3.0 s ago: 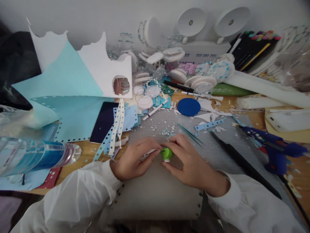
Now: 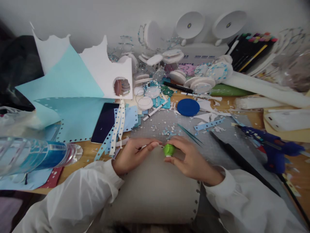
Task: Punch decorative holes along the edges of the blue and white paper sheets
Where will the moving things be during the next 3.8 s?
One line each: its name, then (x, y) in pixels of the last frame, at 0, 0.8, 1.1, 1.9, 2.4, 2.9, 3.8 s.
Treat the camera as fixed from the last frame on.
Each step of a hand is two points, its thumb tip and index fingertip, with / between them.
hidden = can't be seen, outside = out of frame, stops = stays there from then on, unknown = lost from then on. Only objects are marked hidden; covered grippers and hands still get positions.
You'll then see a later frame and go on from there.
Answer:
green craft hole punch: (169, 150) (167, 154) (166, 153) (176, 137) (171, 149) (170, 152) (169, 151)
white paper sheet with punched edges: (155, 185) (157, 197) (156, 197) (156, 187) (157, 188) (154, 191) (154, 191)
left hand: (157, 144)/(162, 144) (168, 166)/(159, 152) (168, 166)/(159, 152) (154, 151)/(152, 154) (154, 151)/(157, 152) stops
right hand: (165, 157)/(166, 150) (168, 160)/(166, 155) (168, 159)/(164, 154) (173, 144)/(170, 130) (167, 158)/(165, 146) (165, 160)/(166, 153) (165, 160)/(165, 149)

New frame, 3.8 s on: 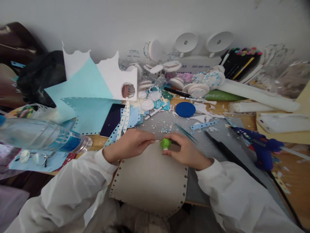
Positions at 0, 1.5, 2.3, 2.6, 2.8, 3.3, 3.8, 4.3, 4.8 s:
white paper sheet with punched edges: (151, 175) (149, 176) (147, 178) (147, 179) (145, 177) (144, 178) stops
left hand: (153, 142)/(156, 144) (166, 161)/(160, 141) (166, 158)/(160, 145) (166, 157)/(159, 142) (166, 164)/(158, 141) (167, 158)/(159, 143) (168, 157)/(159, 140) (165, 161)/(159, 139) (168, 156)/(162, 144)
right hand: (162, 151)/(162, 142) (162, 153)/(161, 142) (167, 151)/(165, 148) (164, 151)/(163, 145) (162, 153)/(162, 143) (166, 152)/(164, 146) (164, 150)/(163, 144) (163, 152)/(164, 144) (168, 149)/(166, 145)

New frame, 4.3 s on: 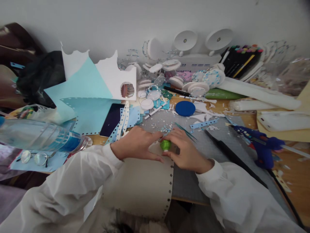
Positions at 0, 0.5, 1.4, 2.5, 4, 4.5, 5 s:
green craft hole punch: (166, 145) (166, 145) (165, 146) (172, 130) (159, 136) (158, 136) (150, 131)
teal tweezers: (186, 132) (186, 132) (186, 132) (186, 132) (186, 132) (186, 132) (181, 127)
left hand: (164, 161)/(158, 138) (168, 155)/(161, 144) (167, 160)/(159, 146) (162, 148)/(159, 140) (163, 139)/(161, 137) (163, 141)/(161, 133) (151, 135)/(154, 129)
right hand: (163, 151)/(163, 143) (168, 149)/(165, 144) (166, 151)/(163, 145) (173, 132)/(169, 132) (158, 139)/(158, 133) (160, 140)/(159, 134) (181, 128)/(181, 127)

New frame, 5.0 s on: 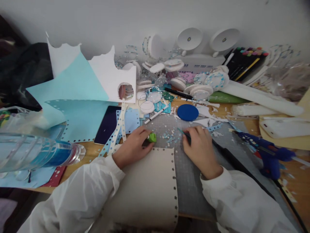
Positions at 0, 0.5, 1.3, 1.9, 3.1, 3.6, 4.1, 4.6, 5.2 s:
green craft hole punch: (152, 138) (157, 145) (158, 149) (159, 150) (160, 153) (161, 156) (158, 148) (157, 142) (149, 139)
teal tweezers: (184, 133) (180, 137) (194, 149) (195, 151) (192, 148) (189, 146) (189, 137) (189, 122) (182, 130)
left hand: (153, 143)/(155, 136) (153, 144)/(162, 145) (155, 145)/(163, 153) (157, 146)/(163, 155) (158, 148)/(162, 159) (158, 150)/(162, 161) (155, 142)/(163, 153) (153, 137)/(158, 148) (148, 135)/(151, 150)
right hand: (185, 135)/(185, 134) (180, 139)/(182, 135) (185, 153)/(190, 148) (184, 155)/(189, 150) (184, 153)/(186, 147) (184, 149)/(188, 146) (183, 137)/(186, 135) (185, 131)/(184, 129) (172, 155)/(170, 160)

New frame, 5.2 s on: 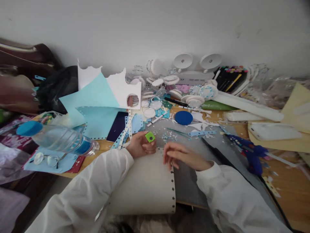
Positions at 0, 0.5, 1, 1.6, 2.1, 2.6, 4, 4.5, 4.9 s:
green craft hole punch: (150, 137) (150, 139) (159, 150) (162, 151) (163, 146) (162, 146) (169, 149) stops
left hand: (149, 133)/(151, 145) (150, 131)/(148, 146) (154, 139)/(156, 158) (161, 159)/(165, 147) (163, 152)/(163, 140) (162, 152)/(160, 144) (160, 150)/(160, 153) (161, 148)/(162, 150) (160, 146)/(162, 149)
right hand: (167, 149)/(166, 153) (172, 141)/(169, 139) (162, 153)/(158, 147) (165, 154)/(162, 149) (165, 148)/(164, 146) (165, 151)/(165, 141) (168, 157)/(161, 143) (168, 158)/(161, 144) (165, 158)/(163, 147)

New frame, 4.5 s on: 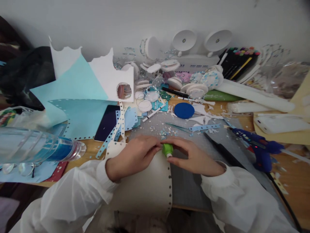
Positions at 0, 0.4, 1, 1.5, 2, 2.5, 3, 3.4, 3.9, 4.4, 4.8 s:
green craft hole punch: (168, 150) (167, 149) (165, 151) (168, 149) (167, 150) (167, 151) (168, 144) (176, 132) (178, 143) (201, 171) (222, 167)
white paper sheet with punched edges: (138, 180) (138, 178) (137, 180) (138, 178) (137, 178) (138, 180) (140, 182) (137, 184) (132, 190) (153, 187) (102, 89)
left hand: (159, 148)/(161, 150) (158, 146)/(160, 149) (157, 145)/(157, 148) (157, 147)/(160, 149) (158, 147)/(158, 150) (175, 167)/(163, 150) (174, 160)/(161, 140) (162, 149)/(160, 148) (138, 149)/(142, 151) (119, 158)/(115, 166) (77, 117)/(73, 115)
right hand: (167, 159)/(159, 143) (165, 161)/(162, 146) (162, 161)/(160, 146) (165, 158)/(163, 147) (164, 158)/(163, 148) (168, 156)/(163, 151) (167, 149)/(164, 141) (179, 130)/(169, 129) (180, 149)/(170, 141) (196, 181)/(192, 163) (217, 173)/(218, 157)

